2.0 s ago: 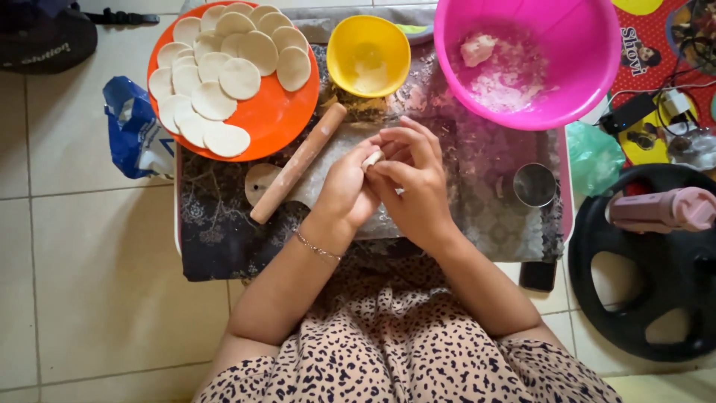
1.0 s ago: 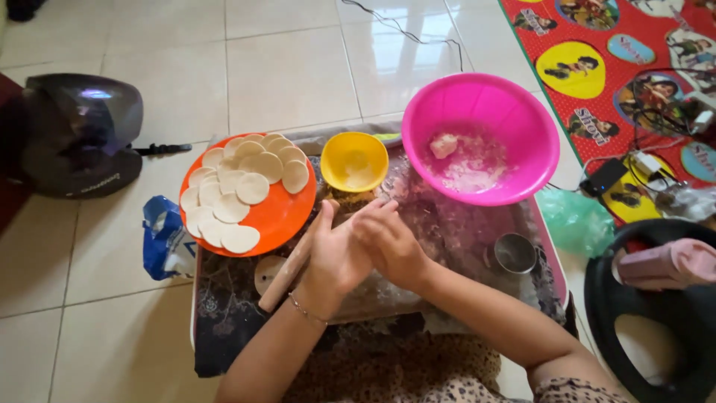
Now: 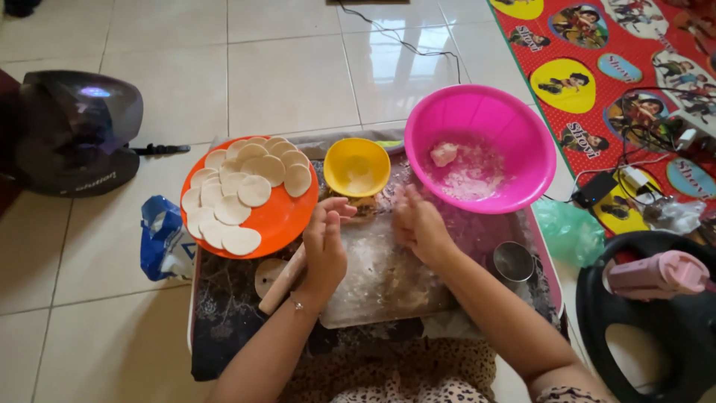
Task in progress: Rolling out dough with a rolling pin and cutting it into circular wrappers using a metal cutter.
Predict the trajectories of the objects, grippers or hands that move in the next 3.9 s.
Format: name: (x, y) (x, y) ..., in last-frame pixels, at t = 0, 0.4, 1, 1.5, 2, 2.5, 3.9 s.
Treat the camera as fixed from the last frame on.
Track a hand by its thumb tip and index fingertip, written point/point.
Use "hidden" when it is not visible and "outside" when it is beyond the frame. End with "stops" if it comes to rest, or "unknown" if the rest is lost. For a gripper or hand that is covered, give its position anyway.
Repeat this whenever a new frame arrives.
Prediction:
left hand: (331, 210)/(346, 199) (322, 209)/(344, 204) (323, 207)/(345, 206) (316, 204)/(342, 204) stops
right hand: (411, 184)/(409, 219) (399, 199)/(388, 200) (410, 184)/(414, 226) (393, 200)/(394, 221) (418, 199)/(414, 239) (397, 198)/(395, 214) (402, 192)/(386, 208)

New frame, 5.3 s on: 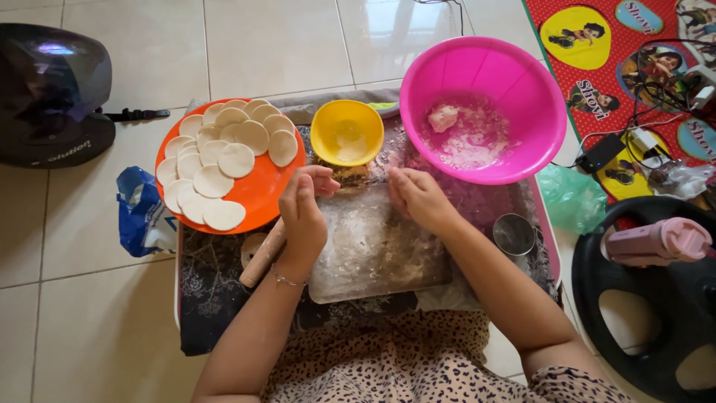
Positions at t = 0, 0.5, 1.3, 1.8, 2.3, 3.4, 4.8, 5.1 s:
small white dough ball: hidden (387, 183) (391, 200) (394, 212) (394, 212) (259, 214) (265, 219) (270, 220)
small yellow flour bowl: (347, 132) (347, 132) (358, 168) (355, 148) (362, 146) (341, 153) stops
left hand: (303, 176)/(331, 175) (322, 164)/(322, 159) (321, 166)/(320, 160) (330, 129)/(332, 128) (328, 138)/(323, 136) (273, 227)/(256, 203) (279, 229)/(262, 206) (286, 227)/(267, 203)
right hand: (398, 168)/(398, 199) (384, 187)/(379, 181) (375, 191)/(356, 168) (365, 167)/(349, 163) (395, 182)/(385, 178) (394, 224)/(386, 220) (367, 279)/(362, 225) (366, 288)/(355, 230)

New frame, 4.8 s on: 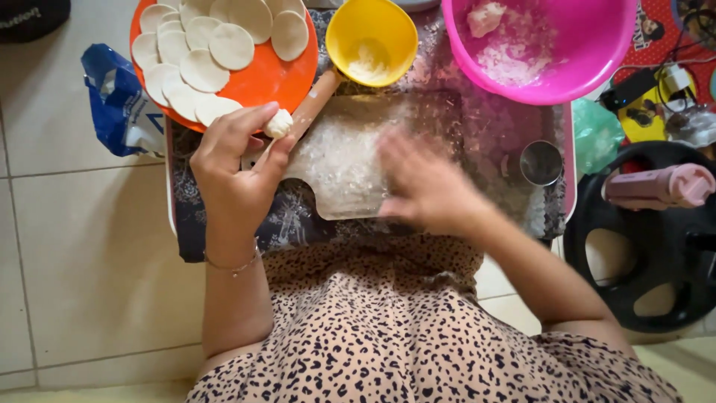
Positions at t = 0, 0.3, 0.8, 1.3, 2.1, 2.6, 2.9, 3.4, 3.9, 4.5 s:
small white dough ball: (279, 123) (285, 125) (293, 130) (299, 130) (393, 100) (403, 109) (410, 115) (407, 114) (404, 114) (385, 118)
left hand: (292, 138)/(273, 105) (301, 137)/(279, 102) (309, 143)/(289, 110) (313, 144)/(295, 112) (387, 114)/(372, 76) (362, 119)/(365, 88) (354, 106)/(360, 83) (349, 104)/(358, 81) (365, 96)/(371, 126) (378, 105)/(376, 90)
right hand: (378, 205)/(378, 144) (377, 214)/(370, 149) (401, 200)/(414, 136) (362, 228)/(370, 149) (399, 94)/(385, 97) (461, 62)/(440, 125) (402, 115)/(398, 108) (444, 63)/(431, 119) (406, 104)/(397, 81) (397, 123)/(390, 70)

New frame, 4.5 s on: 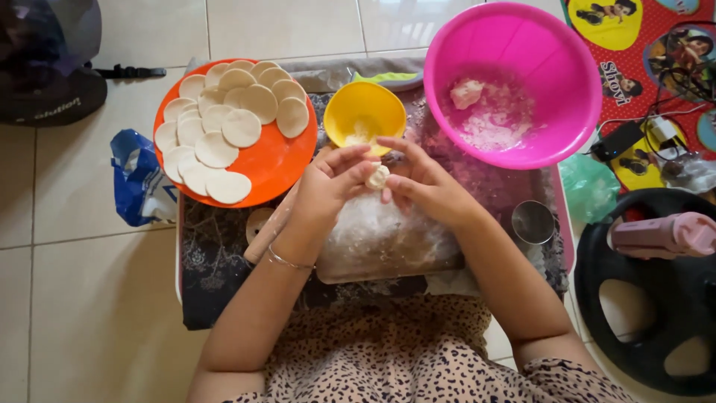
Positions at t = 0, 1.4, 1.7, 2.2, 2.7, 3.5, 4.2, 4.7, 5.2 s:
small white dough ball: (377, 176) (386, 188) (384, 188) (383, 179) (383, 177) (384, 187) (392, 179) (369, 188) (372, 188)
left hand: (370, 166)/(368, 152) (378, 186)/(388, 164) (380, 185)/(391, 157) (393, 190)/(396, 166) (383, 180)/(387, 167) (380, 178)/(382, 173) (395, 199)/(386, 162) (354, 163)/(382, 152) (367, 172)/(396, 159)
right hand: (389, 180)/(379, 134) (395, 167)/(380, 191) (398, 162)/(375, 183) (396, 170)/(385, 191) (392, 161)/(399, 213) (392, 162)/(405, 202) (401, 155)/(402, 185) (380, 174)/(380, 197) (369, 192)/(380, 194)

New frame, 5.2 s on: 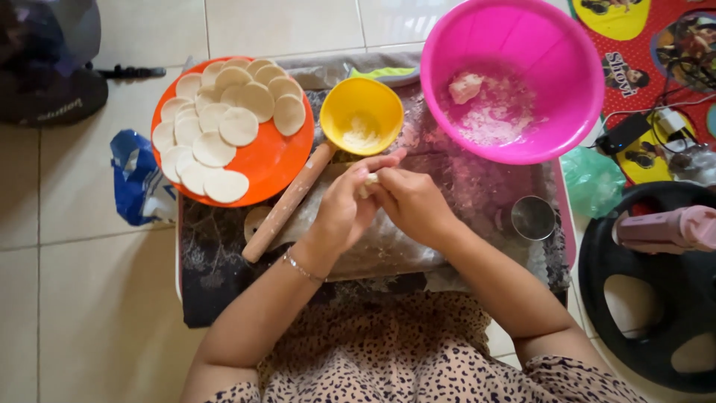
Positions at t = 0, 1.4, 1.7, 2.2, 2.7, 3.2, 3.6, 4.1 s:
small white dough ball: (369, 182) hidden hidden (338, 189) (381, 176) (417, 160) (417, 170) (422, 171)
left hand: (364, 166)/(393, 153) (294, 145)/(314, 191) (322, 145)/(332, 155) (329, 149)/(347, 139) (308, 147)/(346, 139) (274, 171)/(318, 162) (296, 200)/(328, 175) (282, 191)/(315, 175)
right hand: (366, 187)/(378, 188) (386, 172)/(399, 135) (387, 171)/(399, 137) (382, 174)/(390, 155) (376, 191)/(384, 168) (411, 175)/(414, 155) (412, 185)/(410, 164) (422, 171)/(410, 169)

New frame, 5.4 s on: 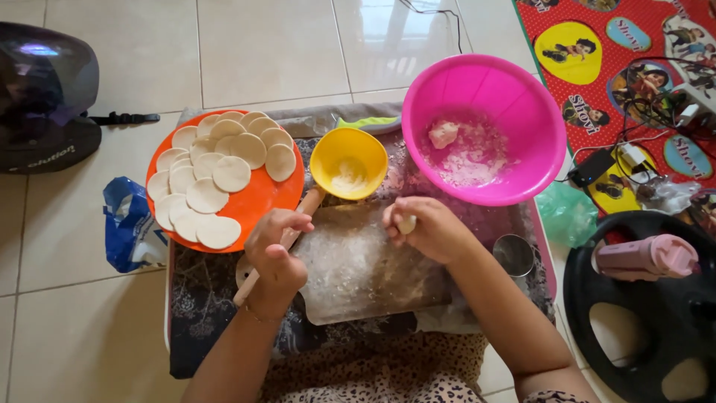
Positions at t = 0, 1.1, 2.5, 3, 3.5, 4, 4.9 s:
small white dough ball: (405, 222) hidden (399, 219) (396, 217) (393, 215) (391, 213) hidden
left hand: (267, 257)/(313, 216) (275, 245)/(314, 216) (276, 249)/(314, 218) (285, 244)/(315, 218) (289, 243)/(314, 219) (291, 245)/(313, 218) (292, 250)/(314, 218)
right hand: (399, 190)/(403, 219) (438, 176)/(420, 226) (398, 190)/(387, 221) (410, 186)/(408, 233) (402, 191)/(400, 225) (396, 195)/(388, 209) (414, 188)/(407, 224)

